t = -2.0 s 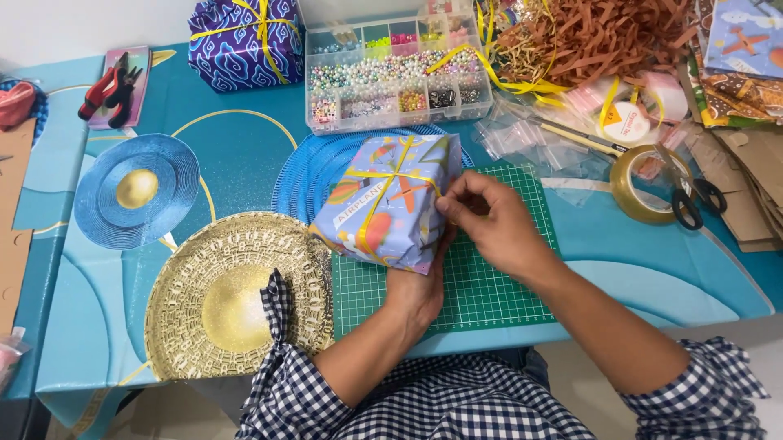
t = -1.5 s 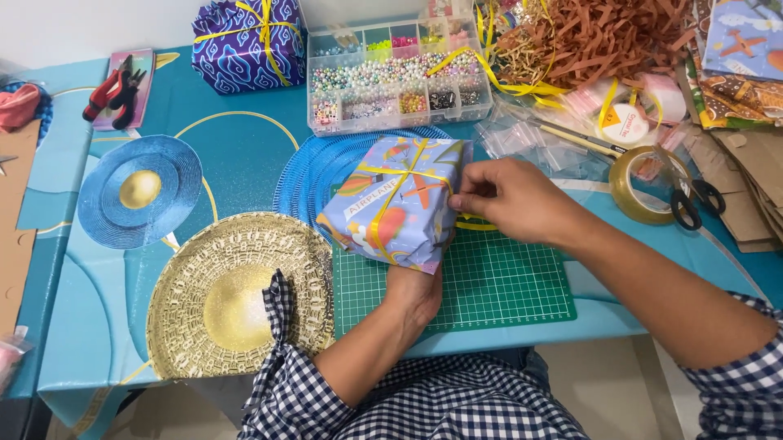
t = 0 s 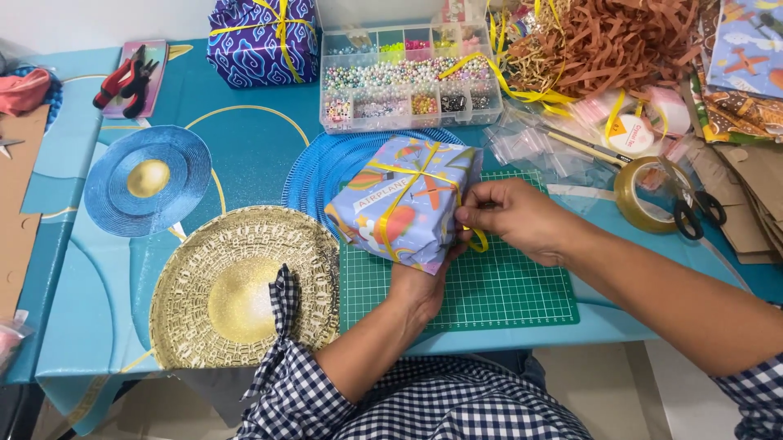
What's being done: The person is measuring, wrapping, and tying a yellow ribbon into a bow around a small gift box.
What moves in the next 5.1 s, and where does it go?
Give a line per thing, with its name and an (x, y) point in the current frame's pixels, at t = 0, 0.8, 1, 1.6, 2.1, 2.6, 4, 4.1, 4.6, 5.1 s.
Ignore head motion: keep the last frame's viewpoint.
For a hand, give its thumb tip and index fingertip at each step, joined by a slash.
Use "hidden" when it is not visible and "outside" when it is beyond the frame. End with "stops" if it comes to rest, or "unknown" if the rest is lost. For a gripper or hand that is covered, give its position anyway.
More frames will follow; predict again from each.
light blue airplane-print gift box: (405, 202) (411, 213) (410, 217) (406, 218) (405, 219) (414, 221) stops
yellow ribbon: (420, 176) (448, 219) (451, 225) (453, 232) (445, 215) (423, 185) (411, 199) stops
left hand: (450, 226)/(449, 210) (431, 218)/(440, 202) (441, 222)/(442, 216) (431, 220)/(436, 222) (417, 208)/(418, 212) (400, 185)/(402, 191) stops
right hand: (449, 216)/(457, 226) (454, 236)/(460, 242) (458, 242)/(460, 248) (486, 270)/(484, 244) (486, 222)/(491, 252) (447, 165)/(423, 183) (418, 198)/(416, 195) (421, 217)/(421, 204) (418, 202)/(423, 185) (423, 206)/(429, 205)

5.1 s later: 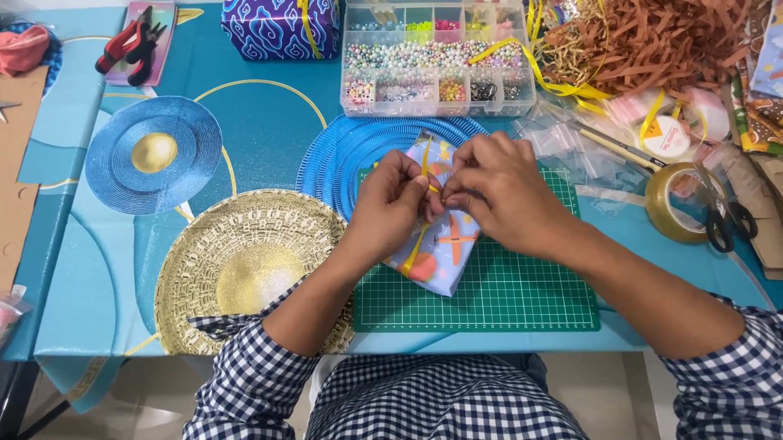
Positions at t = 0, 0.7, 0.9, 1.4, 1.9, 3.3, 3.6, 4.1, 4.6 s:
right hand: (448, 200)/(453, 199) (449, 196)/(456, 193) (443, 194)/(449, 199) (446, 194)/(447, 190) (462, 222)/(460, 214) (410, 179)/(415, 187) (415, 160)/(412, 189) (480, 182)/(492, 226) (423, 239)/(452, 212)

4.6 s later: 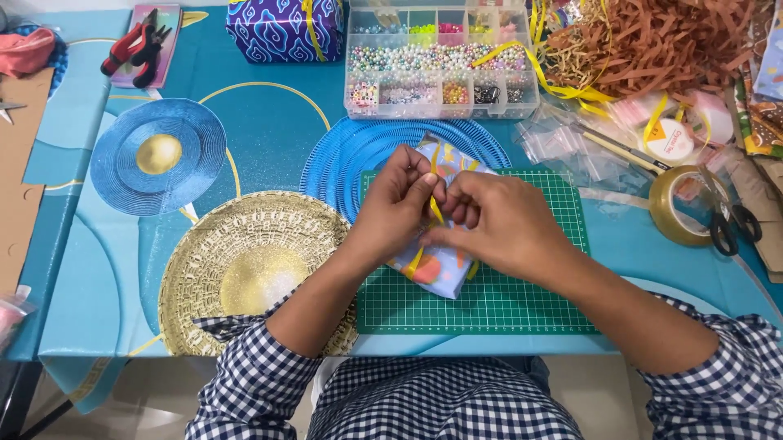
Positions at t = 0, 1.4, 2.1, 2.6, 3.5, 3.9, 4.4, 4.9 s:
light blue airplane-print gift box: (437, 218) (435, 216) (444, 219) (463, 226) (472, 226) (481, 223) stops
yellow ribbon: (436, 205) (431, 202) (457, 204) (481, 213) (491, 215) (499, 210) (503, 207) (503, 216)
left hand: (434, 175)/(433, 178) (424, 167)/(425, 167) (454, 173)/(459, 173) (472, 176)/(478, 176) (479, 184)/(478, 191) (486, 179)/(499, 180) stops
right hand: (426, 242)/(454, 215) (466, 209)/(449, 216) (465, 224)/(461, 239) (499, 226)/(488, 226) (533, 236)/(522, 251) (533, 217)/(522, 220) (522, 214)/(523, 209) (530, 205)/(522, 208)

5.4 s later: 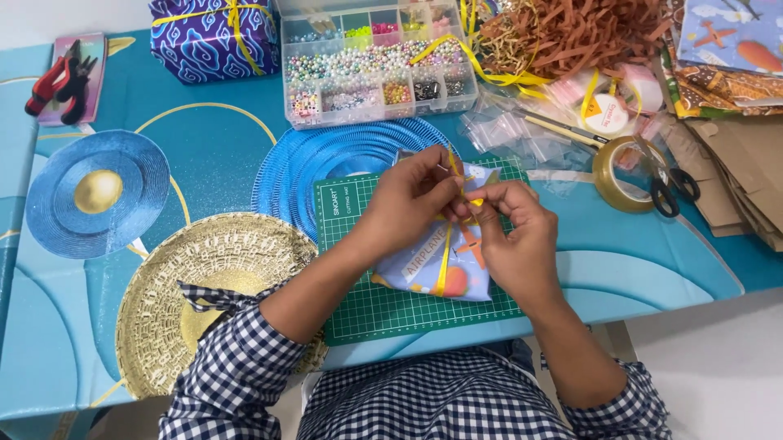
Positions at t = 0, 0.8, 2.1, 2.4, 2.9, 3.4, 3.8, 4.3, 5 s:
light blue airplane-print gift box: (437, 227) (453, 226) (456, 221) (462, 223) (465, 225) (463, 225) (466, 226) stops
yellow ribbon: (459, 208) (473, 214) (474, 217) (486, 213) (488, 213) (484, 216) (483, 214) (489, 212) (485, 217)
left hand: (459, 182)/(466, 181) (474, 178)/(485, 174) (477, 210)/(472, 208) (479, 213)/(484, 214) (493, 214)/(495, 209) (490, 217)/(493, 210) (487, 219)/(491, 203) (488, 216)/(488, 207) (477, 210)/(479, 210)
right hand: (476, 199)/(468, 200) (484, 233)/(480, 243) (489, 228)/(487, 233) (498, 218)/(496, 218) (500, 209)/(503, 200) (493, 205)/(487, 205) (490, 211)/(482, 215) (494, 207)/(487, 220) (490, 224)/(489, 217)

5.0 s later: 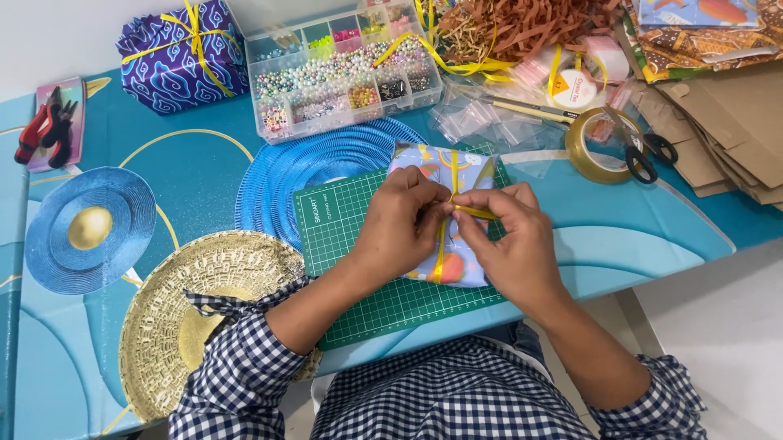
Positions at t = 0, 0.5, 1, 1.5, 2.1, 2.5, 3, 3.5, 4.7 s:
light blue airplane-print gift box: (442, 215) (447, 219) (445, 219) (446, 219) (446, 219) (449, 221) (442, 220) (437, 221) (400, 233)
yellow ribbon: (454, 204) (456, 210) (456, 214) (455, 209) (453, 212) (455, 216) (454, 216) (452, 218) (410, 221)
left hand: (446, 199)/(448, 199) (447, 202)/(451, 201) (445, 198)/(452, 202) (447, 198)/(452, 208) (434, 188)/(439, 194) (429, 180)/(431, 186) (402, 161)/(427, 137) (442, 198)/(445, 194) (332, 189)/(349, 176)
right hand: (459, 211)/(457, 204) (465, 205)/(464, 213) (467, 213)/(466, 221) (453, 209)/(458, 212) (465, 215)/(476, 223) (463, 220)/(479, 226) (491, 230)/(499, 223) (474, 247)/(472, 232) (457, 261)/(465, 197)

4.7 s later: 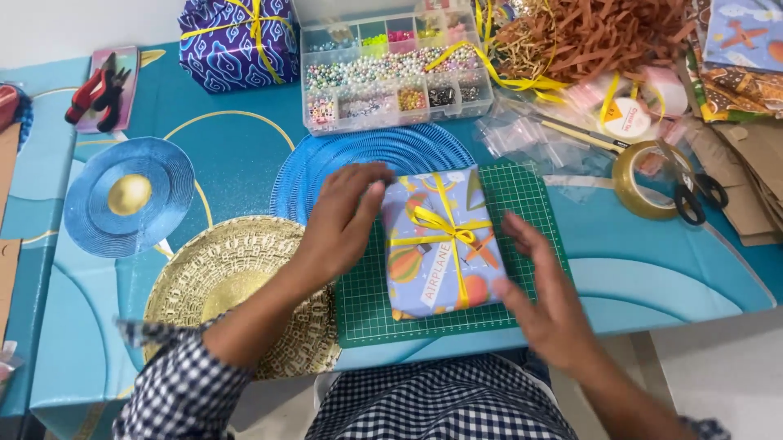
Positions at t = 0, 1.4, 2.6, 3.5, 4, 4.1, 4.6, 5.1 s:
light blue airplane-print gift box: (440, 242) (434, 243) (406, 244) (256, 183) (235, 126) (241, 121) (234, 106) (236, 101)
yellow ribbon: (451, 231) (444, 235) (411, 232) (260, 166) (226, 104) (230, 96) (224, 83) (227, 77)
left hand: (380, 189)/(395, 178) (405, 313)/(344, 239) (364, 300)/(348, 250) (216, 208)/(216, 205) (201, 131)/(176, 160) (206, 128)/(181, 159) (184, 138)/(184, 145) (188, 147)/(179, 144)
right hand: (498, 279)/(510, 215) (448, 341)/(505, 232) (443, 296)/(461, 230) (329, 171)/(346, 131) (302, 196)/(300, 133) (295, 193)/(302, 128) (292, 175)/(298, 111) (292, 180)/(296, 115)

